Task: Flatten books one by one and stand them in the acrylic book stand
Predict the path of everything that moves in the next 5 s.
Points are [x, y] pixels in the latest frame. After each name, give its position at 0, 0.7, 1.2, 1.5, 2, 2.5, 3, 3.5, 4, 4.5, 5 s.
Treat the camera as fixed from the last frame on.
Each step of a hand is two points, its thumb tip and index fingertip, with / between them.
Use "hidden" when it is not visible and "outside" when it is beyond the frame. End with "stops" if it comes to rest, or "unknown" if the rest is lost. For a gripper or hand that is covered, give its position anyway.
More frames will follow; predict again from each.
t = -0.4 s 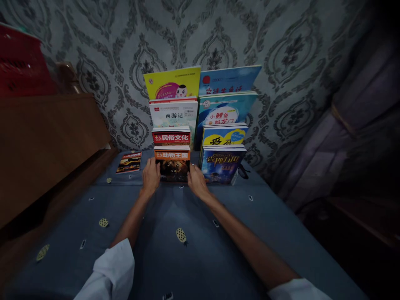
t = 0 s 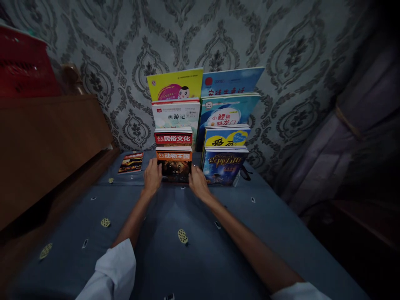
small dark book with red title band (名胜典故): [131, 163] [131, 163] [131, 163] [130, 162] [131, 161] [131, 169] [137, 198] [145, 216] [191, 229] stops
left hand: [159, 164]/[160, 162] [152, 159]/[153, 157] [140, 176]/[136, 171] [141, 171]/[138, 170] [145, 169]/[142, 166] [135, 174]/[136, 172] [139, 181]/[139, 176] [147, 196]/[149, 187] [179, 200]/[185, 193] [177, 206]/[182, 204] [176, 207]/[180, 202]
right hand: [190, 174]/[188, 163] [192, 173]/[189, 164] [189, 206]/[182, 194] [188, 208]/[180, 202] [188, 208]/[180, 204] [187, 208]/[181, 204] [187, 208]/[179, 204] [187, 208]/[180, 204] [193, 204]/[184, 198] [190, 212]/[184, 202] [201, 209]/[195, 200]

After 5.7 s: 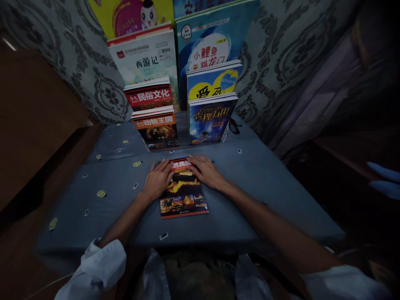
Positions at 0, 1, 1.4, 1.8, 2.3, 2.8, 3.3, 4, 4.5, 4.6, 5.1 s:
small dark book with red title band (名胜典故): [182, 187] [182, 187] [182, 187] [182, 187] [182, 187] [182, 187] [182, 187] [179, 194] [177, 202] [176, 206] [169, 209]
left hand: [171, 172]/[174, 164] [185, 174]/[189, 163] [192, 186]/[198, 173] [201, 212]/[210, 194] [172, 181]/[171, 164] [181, 202]/[180, 177] [208, 239]/[214, 208] [202, 247]/[216, 226] [195, 246]/[207, 229] [192, 242]/[200, 224] [168, 240]/[183, 220]
right hand: [191, 167]/[184, 160] [195, 160]/[187, 151] [195, 161]/[187, 152] [191, 165]/[186, 154] [190, 167]/[185, 158] [189, 167]/[184, 160] [189, 167]/[184, 161] [190, 174]/[183, 168] [187, 176]/[182, 173] [187, 176]/[182, 174] [187, 172]/[183, 180]

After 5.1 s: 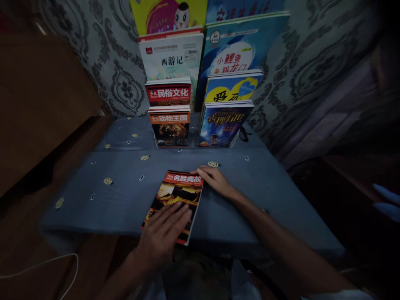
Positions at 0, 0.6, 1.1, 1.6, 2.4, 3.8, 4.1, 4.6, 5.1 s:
small dark book with red title band (名胜典故): [176, 203] [173, 183] [184, 178] stops
left hand: [175, 229]/[191, 212] [149, 179]/[147, 173] [162, 192]/[164, 184] [193, 172]/[196, 162] [175, 165]/[172, 155] [198, 205]/[210, 198] [178, 164]/[184, 157] [172, 152]/[178, 148] [175, 157]/[181, 154]
right hand: [197, 169]/[191, 178] [193, 171]/[193, 168] [187, 155]/[187, 149] [196, 165]/[191, 159] [195, 166]/[192, 160] [193, 162]/[188, 154] [193, 162]/[189, 154] [172, 169]/[171, 162] [168, 188]/[161, 184]

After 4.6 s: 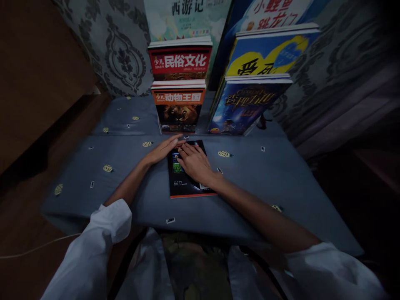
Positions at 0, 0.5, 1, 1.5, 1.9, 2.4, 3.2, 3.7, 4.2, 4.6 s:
small dark book with red title band (名胜典故): [191, 167] [191, 167] [193, 168] [189, 166] [184, 160] [185, 159] [185, 160] [186, 157] [190, 160] [188, 161]
left hand: [179, 140]/[184, 135] [181, 145]/[188, 142] [193, 155]/[199, 148] [181, 149]/[182, 146] [169, 151]/[167, 153] [186, 145]/[193, 139] [194, 144]/[205, 137] [210, 160]/[223, 157] [220, 175]/[227, 169] [220, 175]/[226, 171]
right hand: [178, 158]/[176, 150] [173, 179]/[165, 174] [176, 202]/[170, 195] [203, 199]/[194, 197] [218, 167]/[209, 169] [219, 166]/[209, 169] [228, 167]/[214, 168] [233, 165]/[218, 164] [232, 159]/[218, 154] [212, 145]/[202, 139]

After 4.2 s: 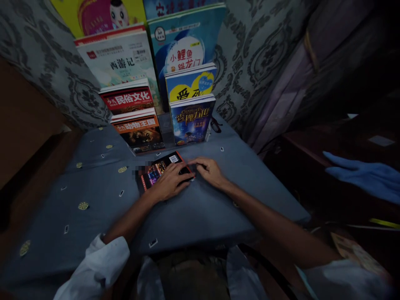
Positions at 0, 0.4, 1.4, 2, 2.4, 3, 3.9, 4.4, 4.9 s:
left hand: [189, 183]/[195, 175] [190, 183]/[195, 177] [186, 193]/[191, 182] [150, 214]/[160, 198] [141, 220]/[151, 202] [143, 221]/[150, 202] [144, 214]/[150, 203] [157, 176]/[154, 162] [156, 171]/[153, 164]
right hand: [197, 166]/[185, 164] [180, 157]/[171, 154] [188, 174]/[180, 169] [188, 174]/[179, 171] [182, 179]/[175, 178] [143, 187]/[130, 188] [168, 165]/[161, 161] [176, 163]/[171, 155] [178, 159]/[173, 148]

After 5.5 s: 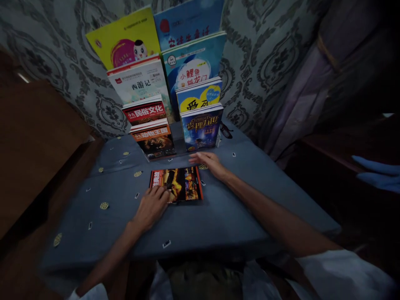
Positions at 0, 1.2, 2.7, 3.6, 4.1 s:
left hand: [168, 198]/[169, 195] [201, 187]/[201, 173] [152, 183]/[155, 176] [173, 168]/[173, 163] [167, 174]/[170, 165]
right hand: [196, 152]/[189, 157] [191, 160]/[184, 161] [192, 196]/[187, 187] [181, 191]/[177, 182] [181, 188]/[175, 177]

